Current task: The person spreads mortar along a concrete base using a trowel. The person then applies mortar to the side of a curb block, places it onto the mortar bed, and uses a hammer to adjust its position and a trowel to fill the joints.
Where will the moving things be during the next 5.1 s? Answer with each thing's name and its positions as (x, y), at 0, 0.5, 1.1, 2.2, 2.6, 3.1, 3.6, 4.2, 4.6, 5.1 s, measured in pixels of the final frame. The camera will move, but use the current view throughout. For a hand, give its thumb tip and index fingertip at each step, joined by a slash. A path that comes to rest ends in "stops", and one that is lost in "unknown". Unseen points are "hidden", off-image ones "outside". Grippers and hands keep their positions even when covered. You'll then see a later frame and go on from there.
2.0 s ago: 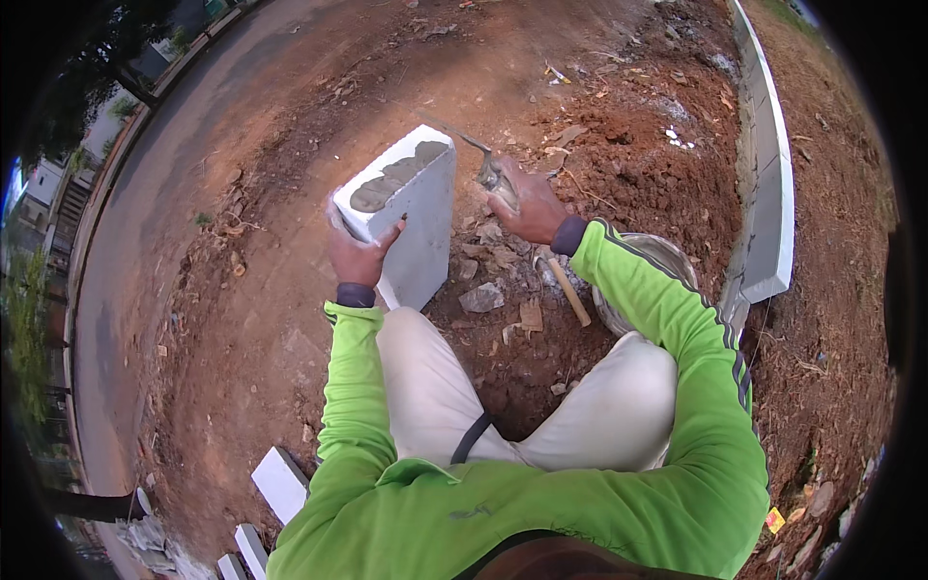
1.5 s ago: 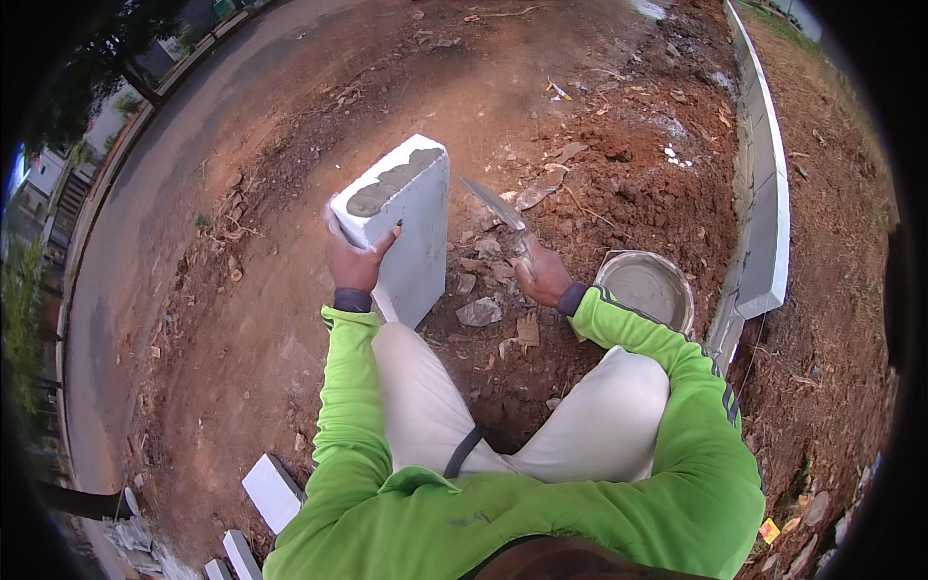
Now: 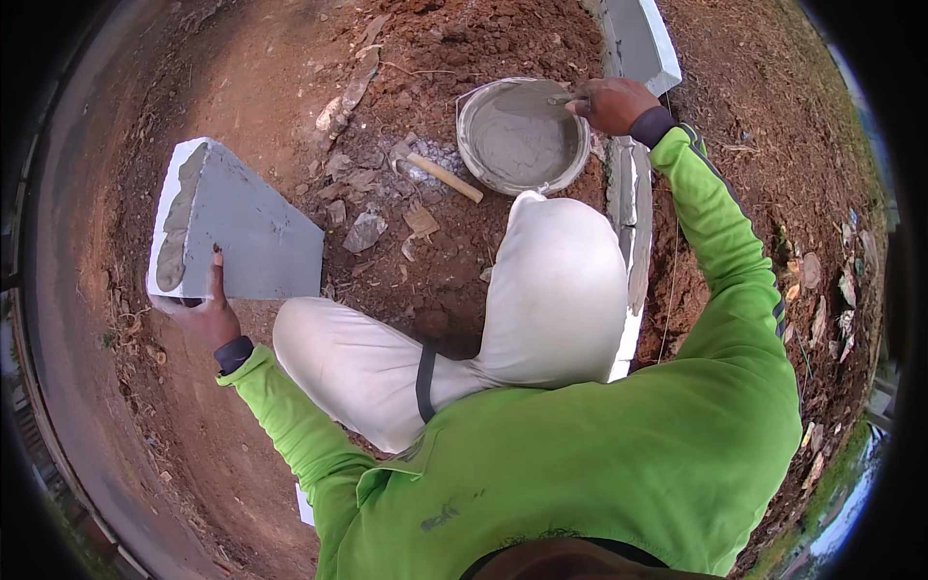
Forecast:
white concrete block: (235, 226) (241, 215) (226, 232) (237, 216) (240, 215) (233, 207) (230, 196) (235, 195) (244, 193) (238, 181)
trowel with wooden handle: (548, 100) (576, 144) (273, 103) (256, 169) (266, 158) (247, 137) (275, 99) (285, 152) (290, 140) (429, 58)
left hand: (219, 253)/(158, 265) (224, 242)/(161, 254) (225, 244)/(159, 258) (226, 208)/(157, 229) (225, 204)/(155, 227) (225, 201)/(156, 224) (227, 195)/(156, 214) (226, 183)/(155, 200) (233, 181)/(170, 202) (238, 187)/(181, 208)
right hand: (568, 113)/(576, 100) (593, 133)/(607, 161) (305, 147)/(296, 114) (313, 227)/(272, 190) (297, 214)/(278, 194) (294, 178)/(262, 149) (310, 154)/(287, 123) (318, 198)/(293, 177) (313, 175)/(316, 179) (475, 121)/(437, 98)

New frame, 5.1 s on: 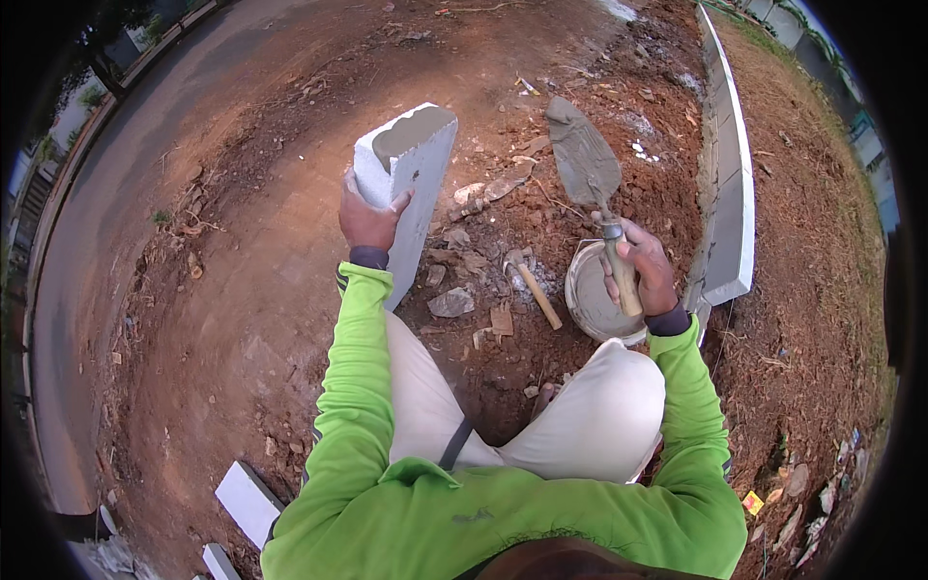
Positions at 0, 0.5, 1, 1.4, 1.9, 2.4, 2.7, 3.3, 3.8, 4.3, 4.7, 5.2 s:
white concrete block: (413, 186) (397, 196) (395, 207) (412, 187) (409, 160) (416, 191) (390, 211) (454, 175) (547, 75) (817, 405) (744, 426) (710, 389)
trowel with wooden handle: (597, 191) (650, 305) (645, 376) (576, 221) (454, 193) (555, 157) (640, 303) (611, 320) stops
left hand: (411, 190)/(355, 167) (399, 202)/(340, 174) (397, 203)/(340, 173) (405, 198)/(347, 172) (412, 199)/(360, 171) (413, 215)/(354, 191) (395, 235)/(342, 209) (445, 180)/(402, 114) unknown
right hand: (621, 244)/(598, 220) (647, 336)/(657, 315) (647, 416)/(656, 386) (598, 267)/(594, 233) (514, 226)/(479, 189) (576, 212)/(577, 180) (646, 334)/(655, 326) (561, 312)/(569, 257) (669, 302)/(672, 208) (863, 384)/(871, 365) (768, 415)/(782, 419) (720, 379)/(731, 388)

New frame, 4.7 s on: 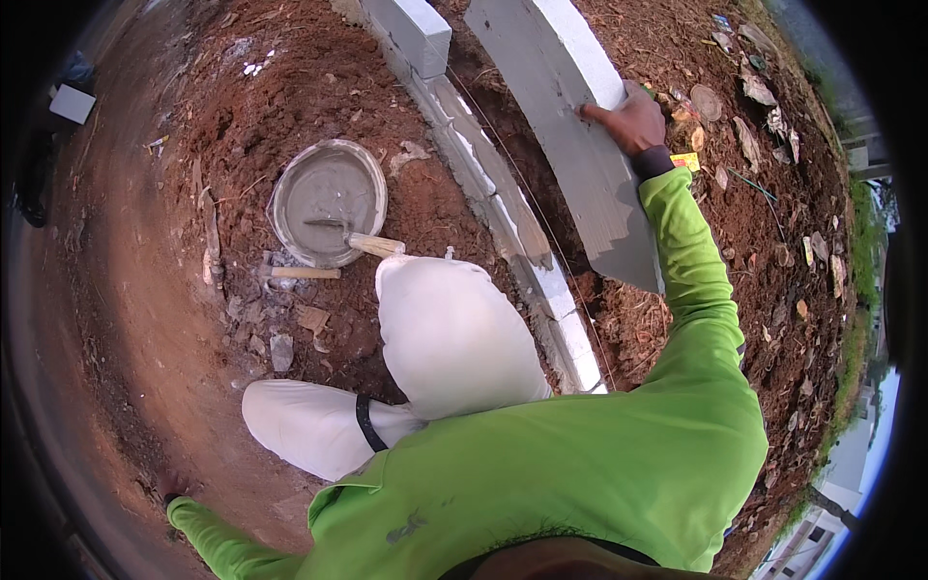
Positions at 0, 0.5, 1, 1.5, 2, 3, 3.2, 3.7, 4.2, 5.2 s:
white concrete block: (576, 145) (509, 140) (492, 138) (493, 142) (513, 168) (497, 149) (495, 147) (505, 146) stops
claw hammer with wooden handle: (296, 273) (296, 273) (296, 273) (296, 273) (296, 273) (296, 273) (296, 273) (278, 280) (415, 83) (490, 24)
left hand: (153, 457)/(162, 458) (187, 513)/(196, 508) (234, 541)/(241, 536) (247, 526)/(250, 525) (254, 502)/(256, 501) (213, 406)/(208, 402) (268, 305)/(269, 304) (263, 274)/(269, 277) (405, 170)/(393, 149) (509, 127)/(455, 108)
right hand: (587, 111)/(613, 93) (506, 128)/(531, 116) (485, 127)/(519, 116) (480, 129)/(522, 115) (486, 124)/(507, 110) (519, 151)/(520, 126) (521, 150)/(520, 126) (511, 149)/(518, 126) (404, 125)/(403, 110) (497, 53)/(504, 52)

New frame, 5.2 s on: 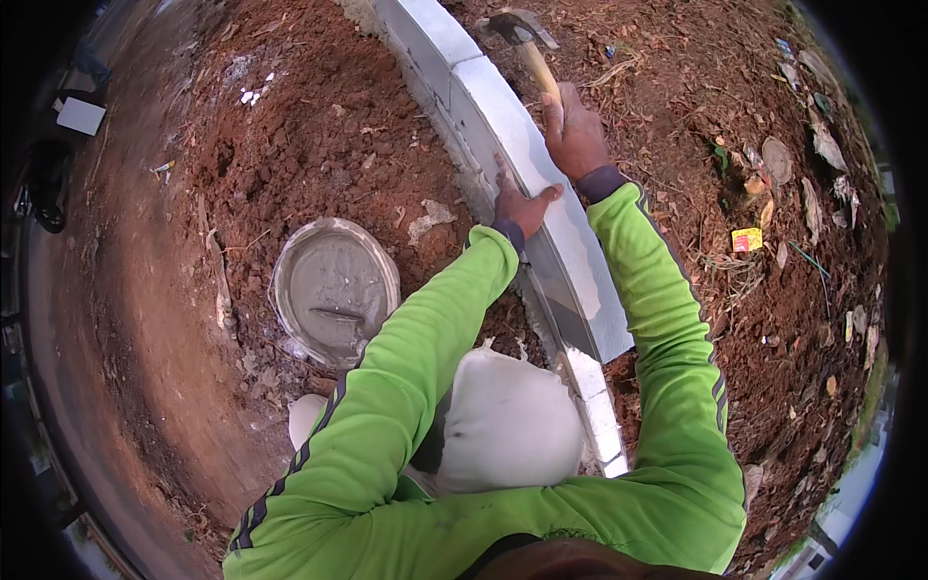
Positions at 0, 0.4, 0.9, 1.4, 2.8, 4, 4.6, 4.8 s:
claw hammer with wooden handle: (535, 61) (529, 92) (584, 448) (600, 407) (661, 368) (625, 357) (642, 350) (629, 330)
left hand: (553, 191)/(489, 159) (557, 190)/(491, 156) (550, 189)/(486, 154) (546, 187)/(484, 157) (579, 243)/(516, 211) stops
right hand: (544, 102)/(552, 97) (544, 116)/(556, 121) (568, 467)/(565, 472) (572, 406)/(575, 409) (627, 394)/(637, 389) (619, 385)/(628, 384) (618, 375)/(630, 370) (617, 370)/(630, 362)

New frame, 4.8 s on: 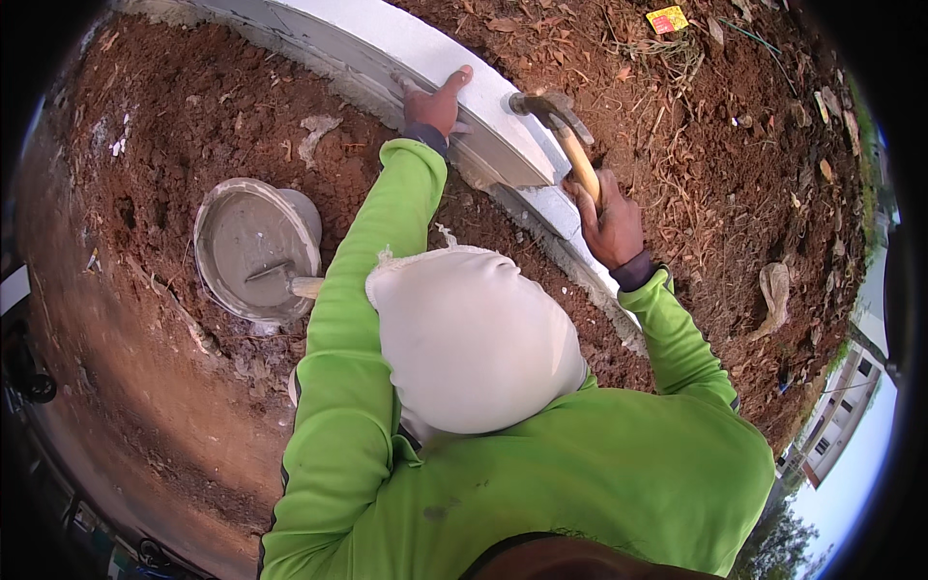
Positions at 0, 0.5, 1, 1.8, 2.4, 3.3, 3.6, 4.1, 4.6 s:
claw hammer with wooden handle: (567, 139) (559, 148) (573, 145) (565, 261) (549, 229) (555, 232) (556, 233) (558, 236) (558, 222)
right hand: (578, 190)/(589, 177) (571, 191)/(583, 183) (571, 189)/(582, 182) (565, 285)/(561, 299) (541, 224)/(549, 233) (557, 212)/(567, 227) (556, 213)/(567, 225) (559, 213)/(565, 224) (557, 230)/(564, 242)

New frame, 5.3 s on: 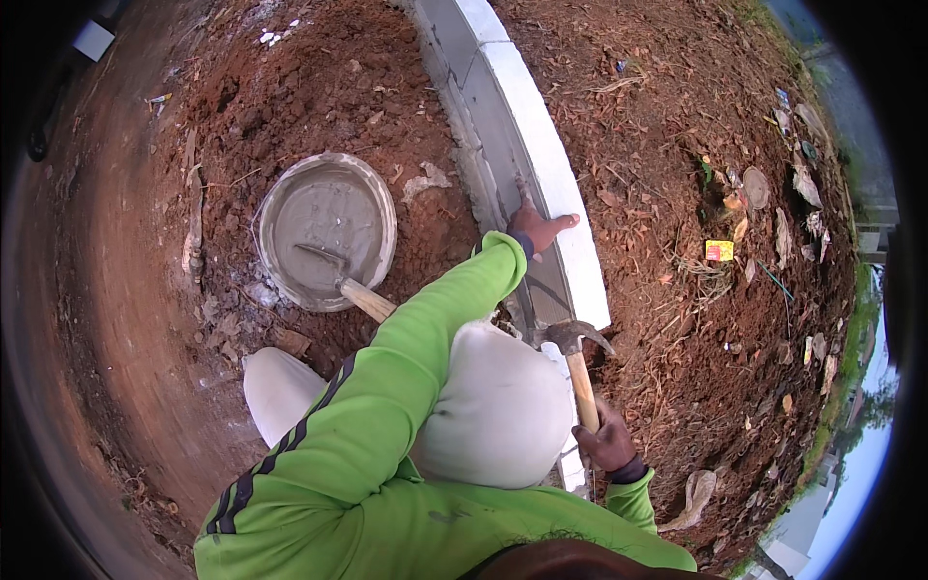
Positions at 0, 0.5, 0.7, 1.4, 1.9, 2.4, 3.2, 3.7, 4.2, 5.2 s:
claw hammer with wooden handle: (579, 370) (555, 90) (549, 92) (636, 258) (602, 311) (601, 328) (584, 323) (610, 219) (579, 200) (588, 238)
left hand: (576, 221)/(513, 186) (565, 218)/(512, 181) (553, 217)/(504, 178) (563, 211)/(519, 186) (566, 215)/(509, 184) (559, 210)/(527, 193) (515, 198)/(473, 176) (194, 333)/(194, 319) (232, 322)/(230, 305) (267, 281)/(262, 266)
right hand: (575, 427)/(576, 410) (556, 135)/(569, 136) (550, 136)/(563, 136) (621, 295)/(621, 288) (586, 345)/(598, 345) (585, 359)/(594, 360) (555, 355)/(560, 346) (596, 251)/(607, 246) (575, 226)/(588, 220) (484, 323)/(492, 314)

